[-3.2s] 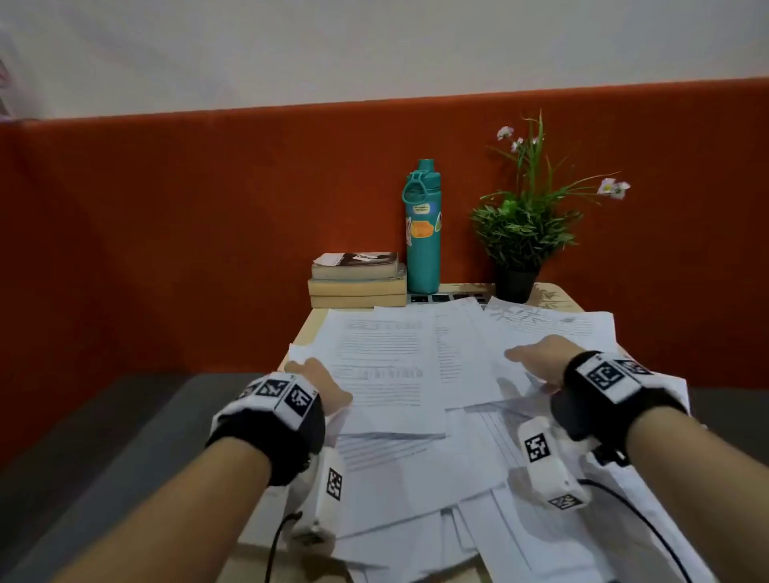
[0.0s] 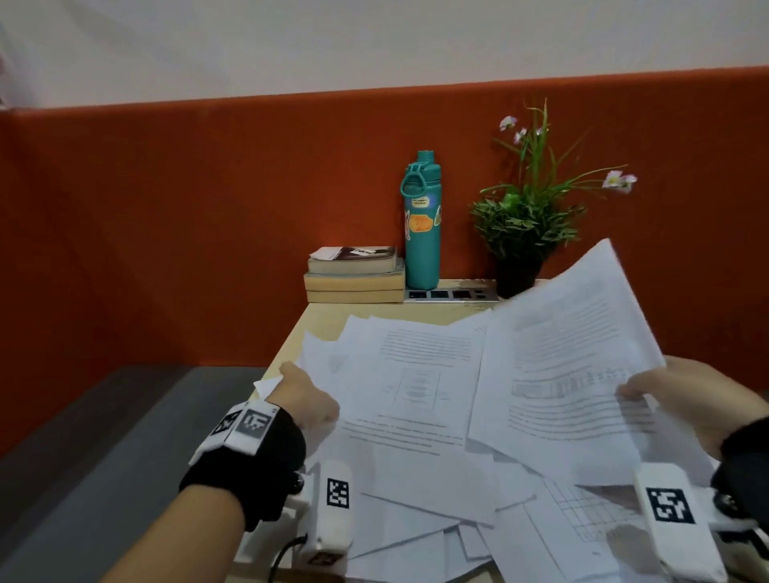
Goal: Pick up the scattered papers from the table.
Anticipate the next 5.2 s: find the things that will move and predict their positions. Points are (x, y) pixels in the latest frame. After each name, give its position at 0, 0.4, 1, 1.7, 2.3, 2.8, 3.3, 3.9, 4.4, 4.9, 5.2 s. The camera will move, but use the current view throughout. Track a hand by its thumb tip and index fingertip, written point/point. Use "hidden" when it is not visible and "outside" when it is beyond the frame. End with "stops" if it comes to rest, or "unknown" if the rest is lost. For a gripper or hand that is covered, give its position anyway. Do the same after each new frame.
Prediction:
stack of printed white papers: (402, 387) (338, 230) (469, 371) (381, 365) (376, 365) (371, 365) (365, 359) (329, 354) (388, 386) (384, 374) (379, 366)
white sheets with printed table: hidden hidden hidden (568, 453) (544, 401) (535, 413) (571, 403) (466, 311) hidden hidden hidden
white sheets with dense text: hidden hidden hidden hidden hidden hidden hidden hidden (520, 374) (540, 334) (595, 415)
left hand: (328, 409)/(303, 379) (263, 270)/(271, 253) (393, 376)/(395, 369) (332, 400)/(341, 379) (330, 401)/(335, 380) (328, 400)/(329, 381) (334, 393)/(342, 377) (344, 375)/(350, 371) (352, 411)/(357, 401) (347, 404)/(354, 392) (340, 399)/(348, 380)
right hand: (623, 395)/(612, 379) (608, 373)/(591, 351) (531, 376)/(535, 378) (603, 414)/(643, 405) (576, 384)/(610, 387) (577, 433)/(603, 428) (634, 382)/(653, 377) (525, 333)/(538, 321) (525, 344)/(546, 366) (576, 356)/(576, 356) (682, 372)/(688, 376)

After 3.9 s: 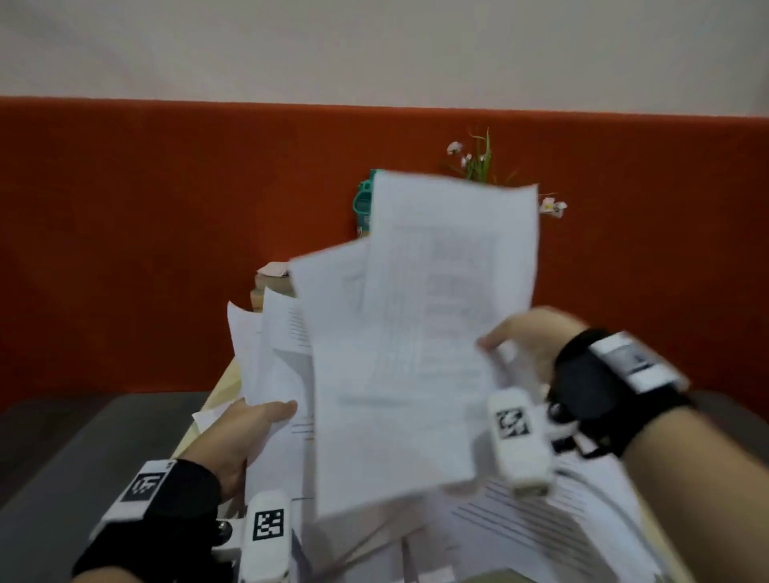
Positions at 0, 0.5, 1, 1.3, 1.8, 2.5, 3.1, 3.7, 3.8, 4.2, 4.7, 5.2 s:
stack of printed white papers: (279, 379) (342, 409) (338, 397) (333, 389) (339, 391) (340, 399) (340, 396) (337, 394) (341, 397) (371, 395) (342, 374) (356, 377)
white sheets with dense text: hidden (471, 389) (489, 350) (539, 425) (523, 457) (519, 425) (545, 364) (539, 269) (498, 312) (436, 376) (465, 320) (484, 328)
left hand: (296, 401)/(302, 395) (304, 440)/(309, 427) (299, 432)/(306, 419) (292, 427)/(300, 405) (301, 429)/(308, 414) (303, 432)/(311, 411) (303, 431)/(310, 414) (309, 422)/(316, 408) (311, 407)/(319, 400) (331, 385)/(330, 377) (333, 372)/(331, 351) (327, 396)/(314, 361)
right hand: (477, 351)/(487, 339) (475, 360)/(495, 380) (521, 370)/(520, 370) (610, 382)/(615, 384) (532, 444)/(571, 449) (569, 422)/(574, 407) (598, 339)/(594, 334) (596, 276)/(598, 280) (553, 318)/(552, 320) (489, 361)/(484, 355) (532, 294)/(523, 290) (540, 274)/(544, 269)

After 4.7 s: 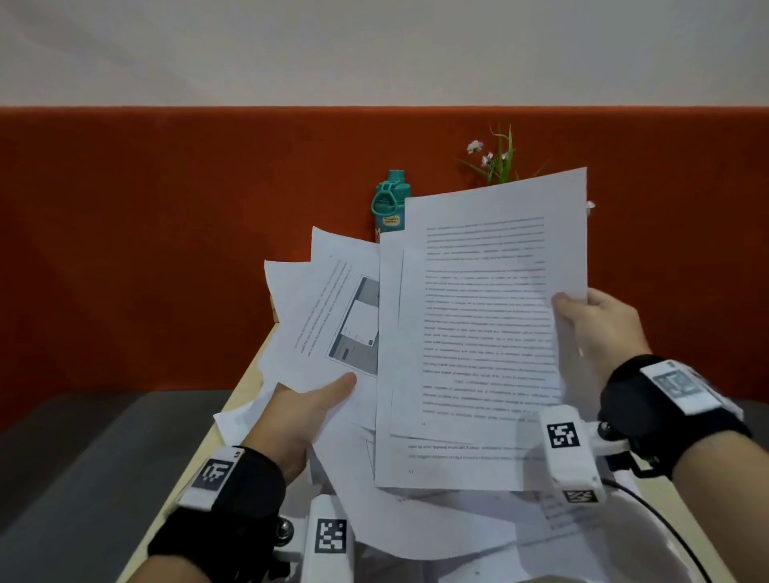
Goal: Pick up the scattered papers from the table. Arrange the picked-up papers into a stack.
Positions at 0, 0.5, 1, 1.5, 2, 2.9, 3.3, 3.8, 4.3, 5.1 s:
stack of printed white papers: (361, 379) (374, 382) (397, 395) (393, 412) (406, 427) (494, 310) (503, 315) (503, 331) (509, 339) (474, 348)
white sheets with dense text: (487, 325) (507, 333) (439, 371) hidden hidden hidden hidden hidden hidden hidden
white sheets with text: hidden hidden hidden hidden hidden (350, 442) (351, 439) (342, 397) (363, 260) hidden
left hand: (351, 376)/(350, 355) (346, 401)/(333, 365) (338, 373)/(331, 359) (334, 378)/(336, 378) (370, 427)/(363, 392) (315, 446)/(281, 442) (290, 412)/(283, 416) (295, 398)/(297, 388) (281, 298)/(286, 295) (342, 361)/(316, 356)
right hand: (558, 299)/(548, 294) (567, 277)/(570, 272) (473, 299)/(464, 307) (445, 345)/(451, 339) (462, 363)/(465, 373) (532, 329)/(535, 314) (541, 334)/(548, 320) (544, 349)/(547, 334) (515, 348)/(514, 332) (520, 352)/(520, 337)

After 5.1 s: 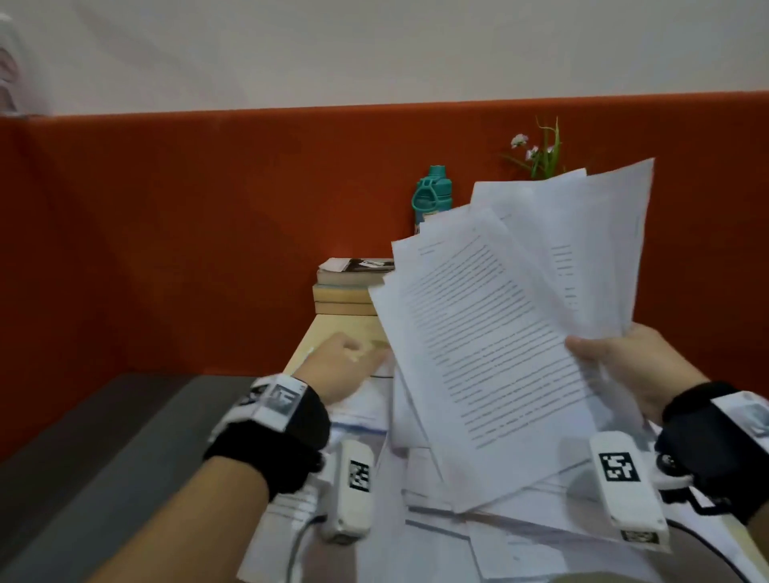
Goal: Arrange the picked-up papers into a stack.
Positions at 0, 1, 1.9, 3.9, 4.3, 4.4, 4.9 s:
stack of printed white papers: (517, 343) (540, 346) (450, 343) (297, 305) (310, 317) (317, 322) (327, 351)
white sheet with gray screenshots: (354, 421) (317, 312) hidden hidden hidden hidden hidden
white sheets with text: hidden hidden hidden (558, 472) (554, 461) (558, 460) (566, 448)
left hand: (386, 349)/(360, 344) (271, 315)/(271, 321) (375, 344)/(375, 326) (251, 336)/(252, 339) (275, 347)/(289, 346) (277, 349)/(294, 342) (293, 363)/(303, 356)
right hand: (566, 348)/(566, 333) (586, 352)/(592, 341) (510, 334)/(503, 313) (528, 429)/(550, 406) (539, 420)/(536, 374) (533, 421)/(549, 390) (566, 406)/(581, 382)

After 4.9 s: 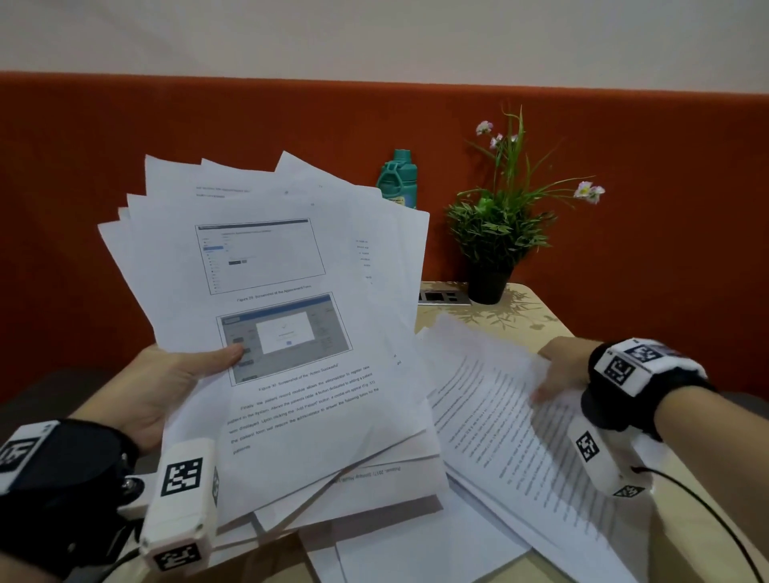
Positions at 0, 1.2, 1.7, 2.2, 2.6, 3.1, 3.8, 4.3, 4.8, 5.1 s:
stack of printed white papers: (282, 343) (351, 405) (260, 362) (251, 347) (276, 362) (310, 379) (344, 412) (321, 377) (311, 418) (337, 405)
white sheets with blue bars: hidden (587, 420) (483, 426) (426, 432) (439, 426) (537, 233) hidden hidden hidden hidden
white printed text sheet: hidden hidden hidden hidden hidden (492, 480) (492, 480) (494, 350) (388, 361) hidden
left hand: (243, 356)/(255, 348) (309, 403)/(319, 384) (208, 369)/(226, 340) (207, 377)/(233, 332) (220, 374)/(238, 340) (255, 385)/(267, 354) (298, 416)/(286, 370) (267, 397)/(273, 376) (283, 370)/(288, 373) (303, 403)/(301, 367)
right hand: (524, 392)/(538, 368) (416, 327)/(419, 357) (486, 389)/(530, 379) (436, 418)/(472, 415) (452, 425)/(490, 415) (568, 239)/(583, 246) (444, 324)/(469, 358) (548, 322)/(548, 330) (467, 337)/(467, 330) (397, 359)/(417, 351)

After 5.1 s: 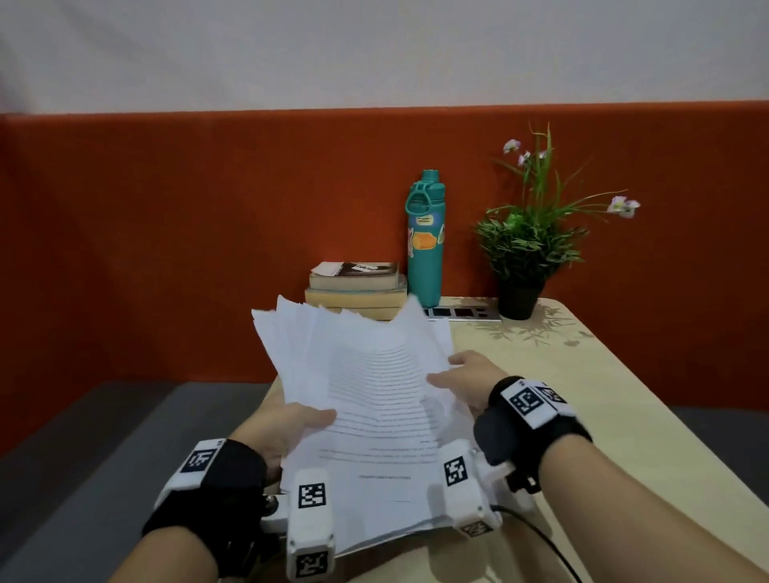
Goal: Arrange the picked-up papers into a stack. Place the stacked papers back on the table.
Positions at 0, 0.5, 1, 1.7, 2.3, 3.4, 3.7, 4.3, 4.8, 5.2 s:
stack of printed white papers: (373, 421) (412, 252) (440, 259) (422, 294) (430, 289) (429, 301) (427, 309) (426, 311) (417, 278) (438, 313)
left hand: (341, 418)/(337, 382) (351, 312)/(351, 282) (379, 316)/(376, 281) (359, 242)/(350, 210) (358, 249)/(333, 221) (373, 205)/(358, 144) (345, 206)/(303, 141) (320, 297)/(345, 308) (360, 301)/(320, 279) (356, 248)/(358, 239)
right hand: (431, 375)/(449, 367) (480, 260)/(492, 224) (494, 283)/(483, 256) (544, 171)/(529, 172) (537, 189)/(567, 179) (529, 133)/(528, 155) (510, 214)/(519, 203) (514, 297)/(499, 310) (483, 294)/(484, 288) (503, 266)/(504, 251)

